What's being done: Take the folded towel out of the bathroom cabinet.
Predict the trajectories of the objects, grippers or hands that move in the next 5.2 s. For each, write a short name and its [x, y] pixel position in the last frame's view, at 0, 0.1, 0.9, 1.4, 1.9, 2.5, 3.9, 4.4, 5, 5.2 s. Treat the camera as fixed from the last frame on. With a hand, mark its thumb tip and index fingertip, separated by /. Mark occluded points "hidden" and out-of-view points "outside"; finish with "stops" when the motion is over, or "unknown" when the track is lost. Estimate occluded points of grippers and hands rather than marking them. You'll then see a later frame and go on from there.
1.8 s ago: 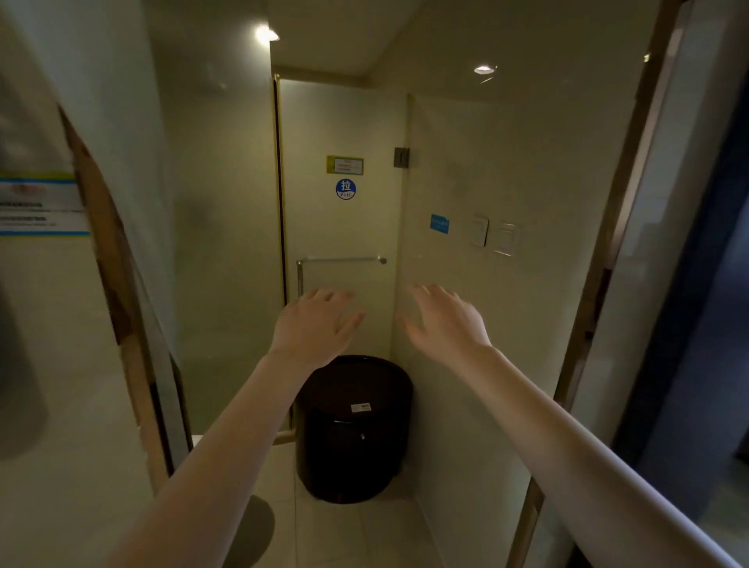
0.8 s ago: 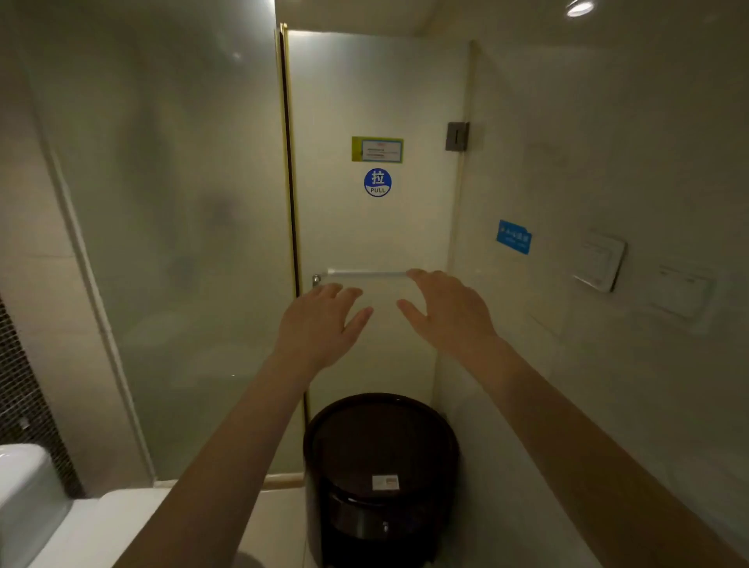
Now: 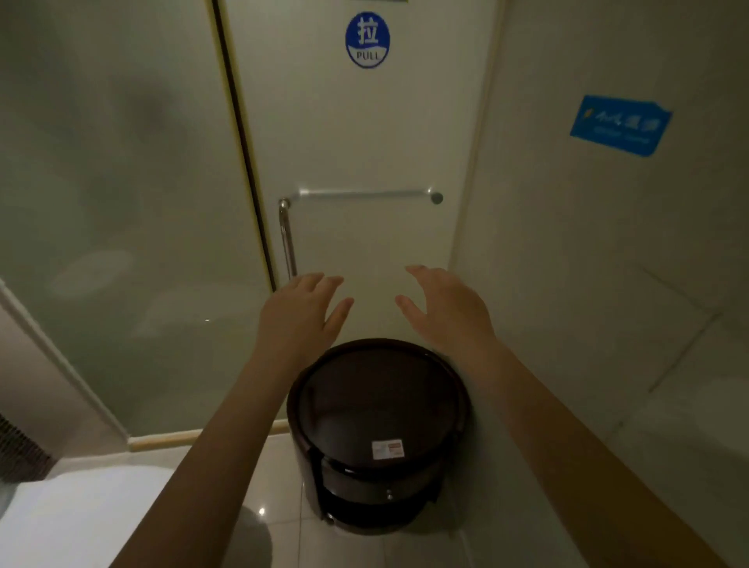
dark brown curved drawer with metal knob: [384, 488] [384, 488] [384, 488] [381, 495] [383, 494] [388, 532] [396, 567] stops
stack of folded white towels: hidden hidden hidden hidden hidden [390, 506] [390, 518] [387, 520] [390, 511] [393, 515]
left hand: [347, 298]/[338, 278] [348, 312]/[340, 294] [359, 473]/[353, 455] [365, 473]/[360, 460] [365, 475]/[359, 458] [364, 479]/[359, 458] [370, 495]/[341, 479] [371, 496]/[339, 480] [357, 495]/[359, 499] [363, 497]/[359, 493]
right hand: [399, 292]/[410, 261] [400, 308]/[411, 279] [390, 468]/[398, 444] [391, 487]/[393, 503] [388, 490]/[388, 499] [395, 534]/[397, 545] [397, 496]/[408, 501] [396, 497]/[397, 505] [402, 483]/[396, 492] [405, 483]/[398, 490]

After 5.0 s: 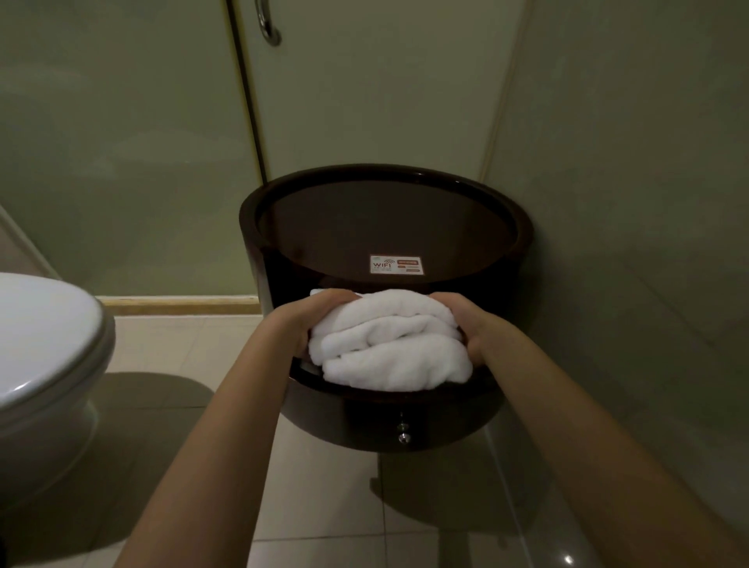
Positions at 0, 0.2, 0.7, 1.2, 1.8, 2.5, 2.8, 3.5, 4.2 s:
dark brown curved drawer with metal knob: [396, 416] [396, 416] [396, 416] [396, 416] [396, 416] [396, 416] [396, 416] [386, 395] [375, 335]
white hand towel: [384, 307] [387, 299] [395, 237] [401, 108] [390, 209] [393, 203] stops
stack of folded white towels: [392, 351] [396, 351] [407, 309] [402, 192] [397, 262] [396, 250] stops
left hand: [336, 309]/[339, 322] [343, 298]/[339, 300] [368, 229]/[359, 241] [374, 92]/[352, 76] [373, 205]/[354, 189] [353, 246]/[346, 251] [342, 285]/[328, 264] [340, 290]/[327, 264] [338, 290]/[327, 259]
right hand: [417, 303]/[405, 319] [423, 297]/[410, 312] [451, 230]/[440, 255] [456, 117]/[442, 126] [426, 211]/[428, 228] [442, 241]/[465, 234] [419, 381]/[428, 397] [388, 396]/[404, 416] [382, 324]/[394, 338]

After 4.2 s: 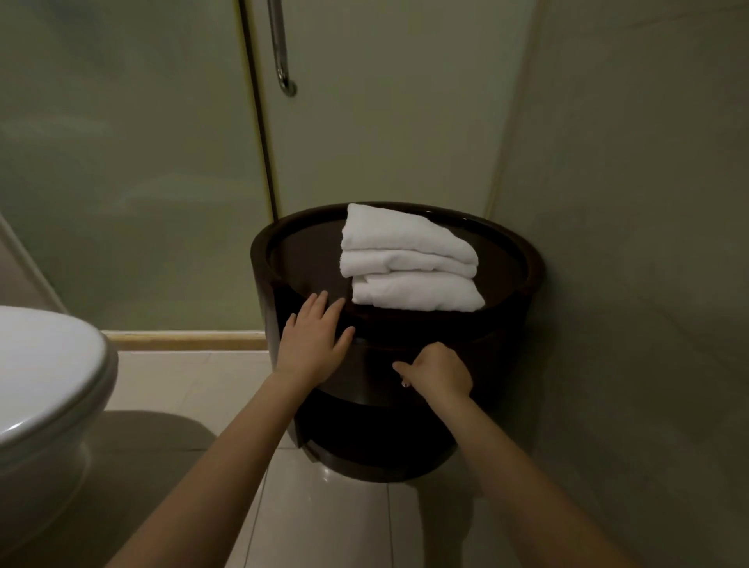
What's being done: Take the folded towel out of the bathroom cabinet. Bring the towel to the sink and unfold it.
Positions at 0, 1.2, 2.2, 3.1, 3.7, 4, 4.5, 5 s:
white hand towel: [404, 232] [404, 231] [363, 146] hidden hidden hidden hidden hidden
stack of folded white towels: [411, 279] [411, 278] [364, 215] hidden hidden hidden hidden hidden
left hand: [349, 325]/[338, 294] [381, 229]/[371, 251] [316, 152]/[328, 171] unknown
right hand: [394, 361]/[407, 376] [437, 233]/[439, 267] [407, 160]/[401, 182] unknown

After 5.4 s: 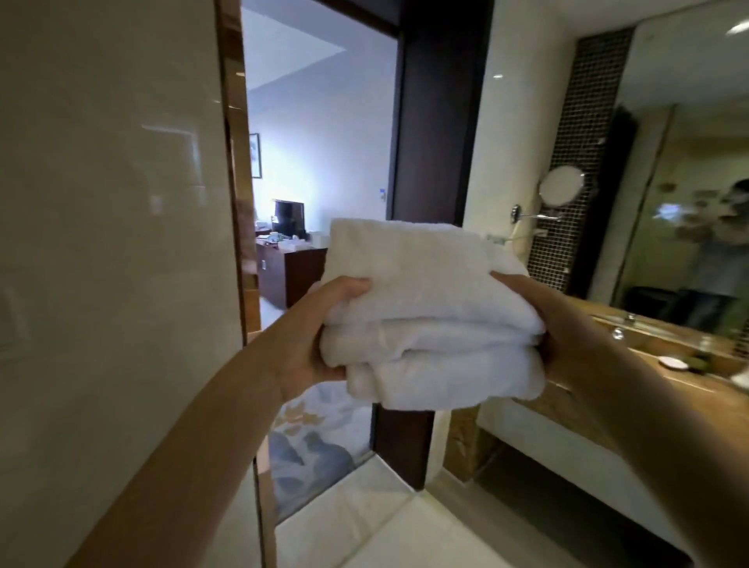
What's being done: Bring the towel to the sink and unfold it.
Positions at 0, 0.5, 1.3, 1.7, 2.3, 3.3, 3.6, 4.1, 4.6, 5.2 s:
white hand towel: [427, 275] [529, 322] [588, 368] [586, 352] [574, 305] [648, 288] [650, 286] [645, 284] [646, 271] [662, 264]
stack of folded white towels: [435, 361] [513, 423] [555, 488] [558, 461] [551, 378] [634, 341] [639, 334] [635, 323] [633, 304] [652, 294]
left hand: [368, 288]/[376, 281] [450, 310]/[476, 320] [492, 353]/[510, 353] [497, 340]/[509, 348] [513, 298]/[521, 310] [602, 281]/[603, 290] [610, 280]/[608, 293] [613, 277]/[611, 288] [616, 264]/[616, 273] [634, 259]/[635, 269]
right hand: [496, 287]/[466, 295] [606, 355]/[628, 363] [693, 427]/[693, 431] [677, 399]/[677, 410] [627, 321]/[648, 343] [700, 298]/[695, 314] [694, 295]/[689, 314] [678, 291]/[676, 310] [675, 278]/[671, 293] [688, 269]/[685, 283]

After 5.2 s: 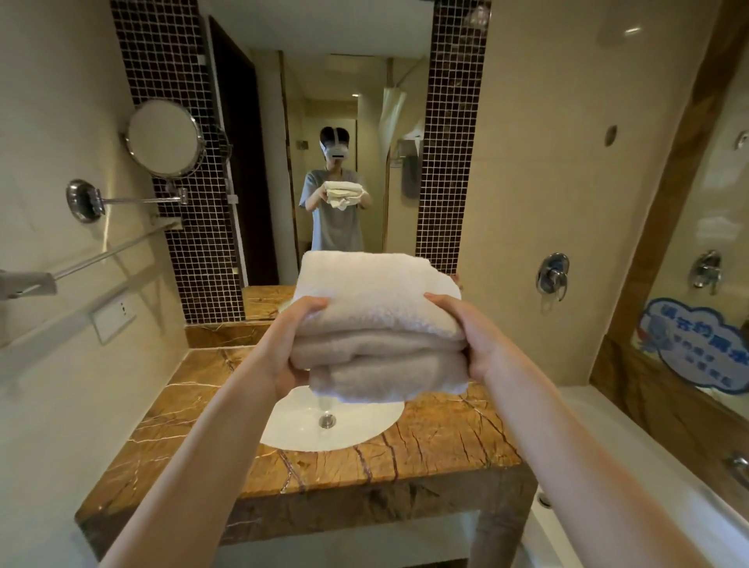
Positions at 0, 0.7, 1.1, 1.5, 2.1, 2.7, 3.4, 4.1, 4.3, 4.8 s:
white hand towel: [377, 293] [392, 260] [386, 245] [400, 237] [427, 271] [426, 324] [431, 349] [430, 352] [430, 347] [428, 345]
stack of folded white towels: [383, 363] [401, 298] [389, 276] [400, 264] [432, 292] [435, 344] [441, 368] [442, 370] [436, 361] [436, 361]
left hand: [330, 300]/[335, 309] [360, 260]/[366, 273] [359, 244]/[365, 254] [377, 236]/[380, 244] [408, 279]/[410, 275] [409, 332]/[403, 329] [416, 357]/[411, 354] [418, 354]/[412, 353] [413, 357]/[410, 356] [410, 371]/[408, 368]
right hand: [418, 297]/[413, 313] [421, 260]/[414, 273] [411, 246]/[407, 259] [424, 238]/[421, 251] [450, 277]/[446, 282] [447, 330]/[443, 333] [452, 357]/[451, 359] [450, 360]/[452, 361] [446, 353]/[453, 339] [430, 358]/[416, 344]

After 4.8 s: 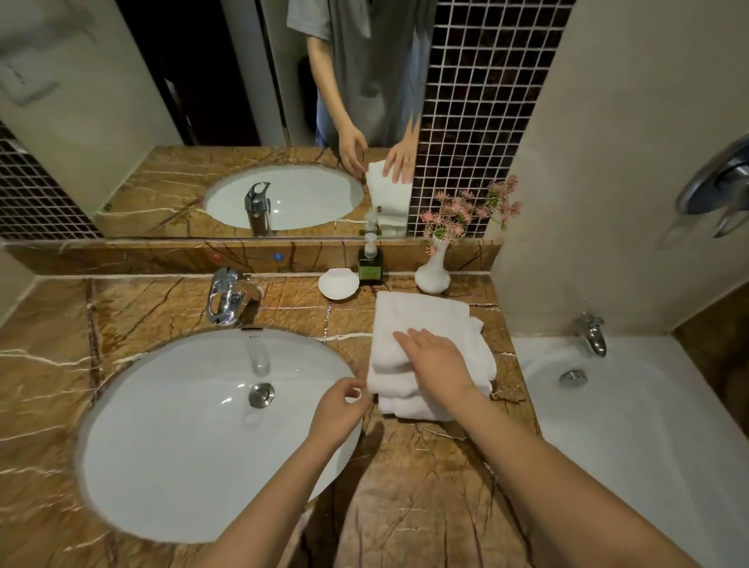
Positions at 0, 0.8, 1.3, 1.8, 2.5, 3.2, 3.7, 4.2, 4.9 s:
white hand towel: [419, 331] [423, 350] [339, 433] outside outside outside [300, 567] outside outside
left hand: [371, 394]/[369, 383] [394, 339]/[382, 322] [303, 410]/[302, 399] [175, 549]/[162, 527] outside outside/[282, 544] outside/[296, 549] [233, 564]/[200, 542] [93, 549]/[90, 493]
right hand: [419, 359]/[397, 325] [448, 306]/[445, 279] [387, 374]/[388, 358] [244, 524]/[261, 495] [146, 544]/[199, 515] [376, 517]/[368, 513] [403, 527]/[418, 508] [306, 552]/[307, 511] outside/[274, 534]

